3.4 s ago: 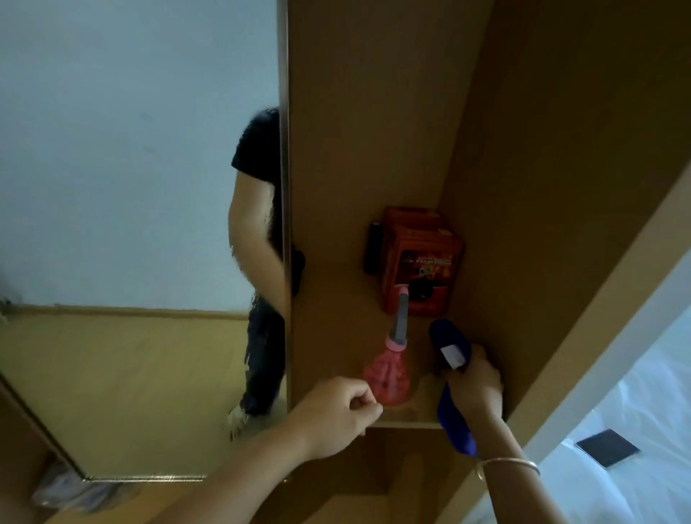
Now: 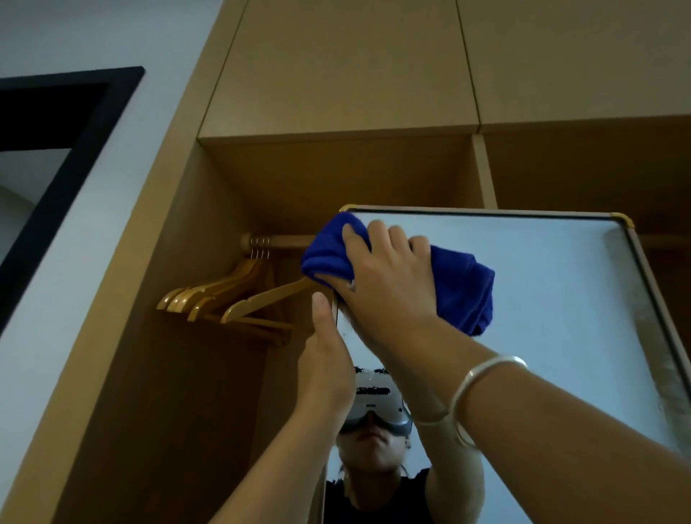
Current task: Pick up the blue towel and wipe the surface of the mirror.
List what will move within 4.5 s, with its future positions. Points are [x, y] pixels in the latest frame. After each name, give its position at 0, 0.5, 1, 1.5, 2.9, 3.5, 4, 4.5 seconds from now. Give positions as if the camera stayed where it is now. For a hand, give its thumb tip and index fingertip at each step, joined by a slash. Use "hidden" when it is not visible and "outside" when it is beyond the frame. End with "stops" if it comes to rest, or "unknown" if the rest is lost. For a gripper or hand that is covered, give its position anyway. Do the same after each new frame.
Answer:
blue towel: [399, 272] [414, 248] [413, 335] [420, 253] [655, 326] [439, 300] [412, 337] [410, 307]
right hand: [327, 266]/[357, 233] [346, 230]/[365, 186] [352, 328]/[361, 301] [358, 235]/[374, 194] [614, 267]/[643, 254] [387, 274]/[411, 227] [349, 351]/[366, 288] [345, 316]/[363, 268]

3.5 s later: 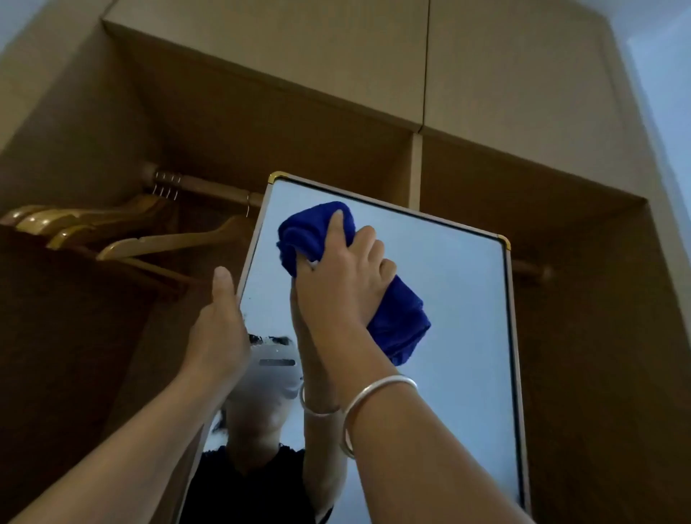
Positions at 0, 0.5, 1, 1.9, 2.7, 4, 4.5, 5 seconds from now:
blue towel: [352, 279] [320, 309] [325, 280] [317, 371] [470, 339] [497, 295] [339, 221] [330, 271]
left hand: [234, 265]/[249, 290] [217, 262]/[271, 295] [202, 272]/[258, 295] [171, 315]/[254, 344] [221, 325]/[225, 355] [253, 218]/[263, 237] [247, 196]/[266, 227] [258, 226]/[296, 251]
right hand: [309, 243]/[343, 203] [253, 313]/[284, 253] [256, 277]/[286, 233] [242, 398]/[260, 330] [430, 311]/[452, 280] [484, 246]/[496, 251] [283, 189]/[316, 152] [264, 263]/[286, 229]

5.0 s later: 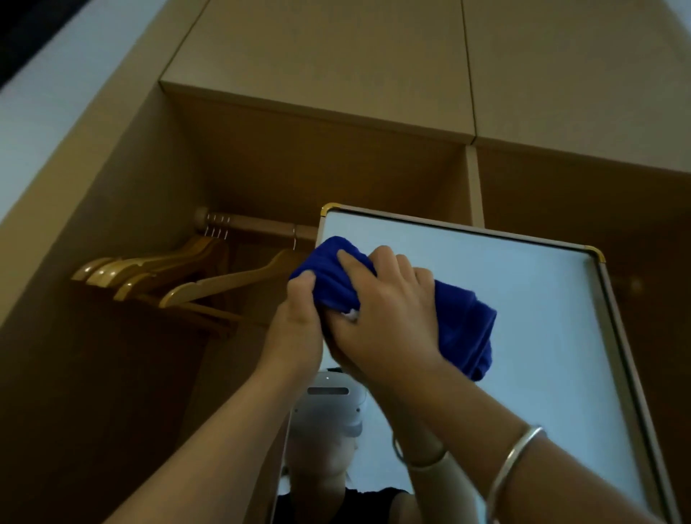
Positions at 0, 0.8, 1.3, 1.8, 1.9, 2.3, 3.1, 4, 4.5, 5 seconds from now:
blue towel: [397, 305] [392, 391] [383, 397] [406, 511] [417, 461] [380, 485] outside outside outside outside
left hand: [319, 261]/[358, 284] [273, 345]/[331, 371] [245, 430]/[282, 463] [265, 447]/[321, 483] [261, 444]/[309, 460] [235, 446]/[311, 447] [235, 458]/[321, 488] unknown
right hand: [326, 301]/[344, 261] [315, 409]/[327, 349] [308, 399]/[328, 346] outside/[307, 495] outside/[326, 433] [278, 521]/[305, 422] outside/[309, 493] outside/[527, 453] outside outside/[511, 474]

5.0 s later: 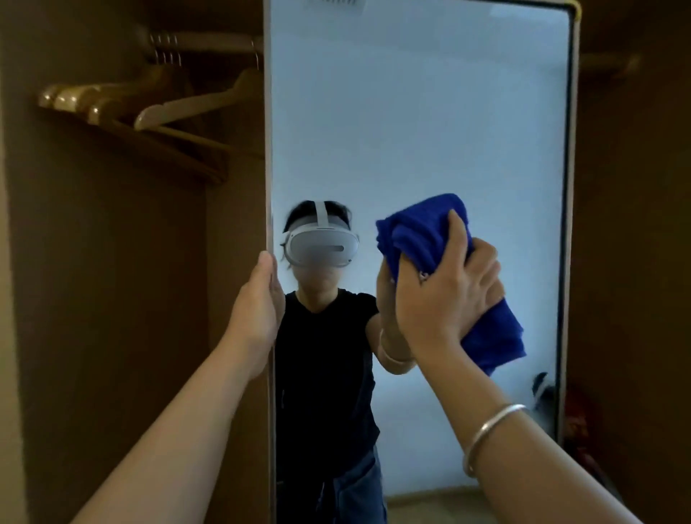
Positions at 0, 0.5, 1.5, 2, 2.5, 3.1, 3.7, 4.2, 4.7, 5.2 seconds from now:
blue towel: [451, 279] [337, 291] [353, 345] [372, 342] [361, 406] [443, 397] [542, 445] [378, 406] [353, 499] [368, 439]
left hand: [262, 246]/[275, 270] [232, 257]/[300, 262] [248, 330]/[285, 328] [266, 335]/[295, 344] [268, 351]/[289, 352] [259, 362]/[285, 356] [260, 368]/[292, 376] [264, 387]/[303, 382] [255, 400]/[299, 412] [265, 437]/[292, 427]
right hand: [411, 252]/[449, 219] [276, 296]/[295, 233] [304, 376]/[294, 314] [326, 371]/[311, 310] [315, 457]/[290, 396] [398, 422]/[379, 377] [522, 412]/[575, 396] [327, 393]/[366, 341] outside/[296, 477] [312, 455]/[318, 394]

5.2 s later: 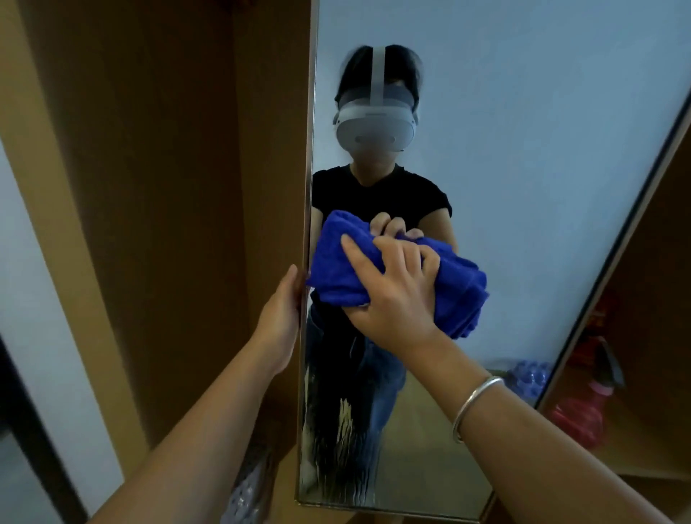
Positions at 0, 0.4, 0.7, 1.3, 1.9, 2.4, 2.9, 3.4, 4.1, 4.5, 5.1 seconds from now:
blue towel: [397, 274] [375, 352] [405, 339] [546, 350] [497, 362] [364, 338] [367, 414] [364, 409] [543, 329] [526, 404] [397, 436]
left hand: [298, 265]/[323, 264] [304, 277]/[319, 278] [302, 284]/[333, 293] [295, 287]/[306, 281] [297, 290]/[312, 285] [290, 348]/[309, 334] [296, 362]/[317, 362] [295, 358]/[321, 366] [287, 365]/[285, 369] [289, 370]/[289, 371] [300, 373]/[309, 379]
right hand: [342, 280]/[352, 229] [333, 388]/[319, 342] [368, 369]/[353, 321] [530, 343]/[581, 321] [472, 346]/[530, 334] [305, 343]/[326, 301] [334, 426]/[319, 398] [327, 415]/[314, 393] [519, 325]/[559, 292] [508, 398]/[559, 376] [369, 442]/[400, 408]

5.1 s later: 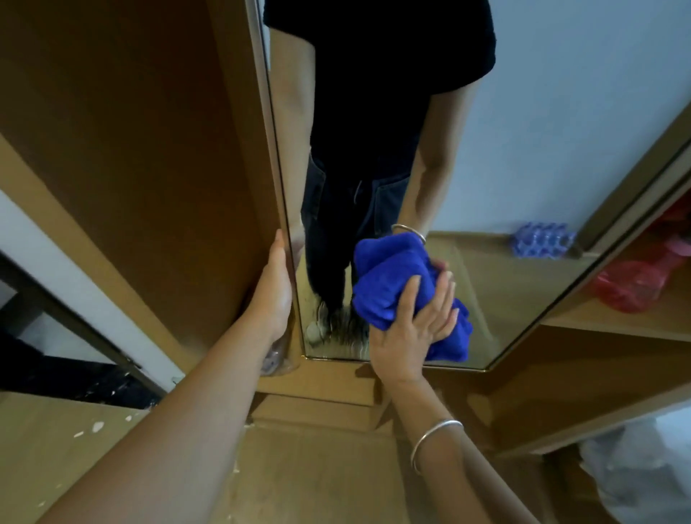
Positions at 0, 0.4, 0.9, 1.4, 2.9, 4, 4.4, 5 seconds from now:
blue towel: [408, 296] [359, 301] [363, 315] [358, 318] [494, 352] [362, 358] [380, 361] [392, 366]
left hand: [290, 226]/[306, 236] [293, 239]/[326, 260] [284, 234]/[292, 241] [286, 243]/[301, 245] [281, 265]/[296, 250] [278, 267]/[287, 250] [280, 267]/[286, 251] [287, 261]/[286, 251]
right hand: [375, 302]/[414, 266] [321, 303]/[306, 282] [335, 327]/[319, 307] [335, 323]/[316, 295] [468, 362]/[451, 345] [332, 381]/[316, 351] [358, 377]/[341, 355] [373, 408]/[356, 360]

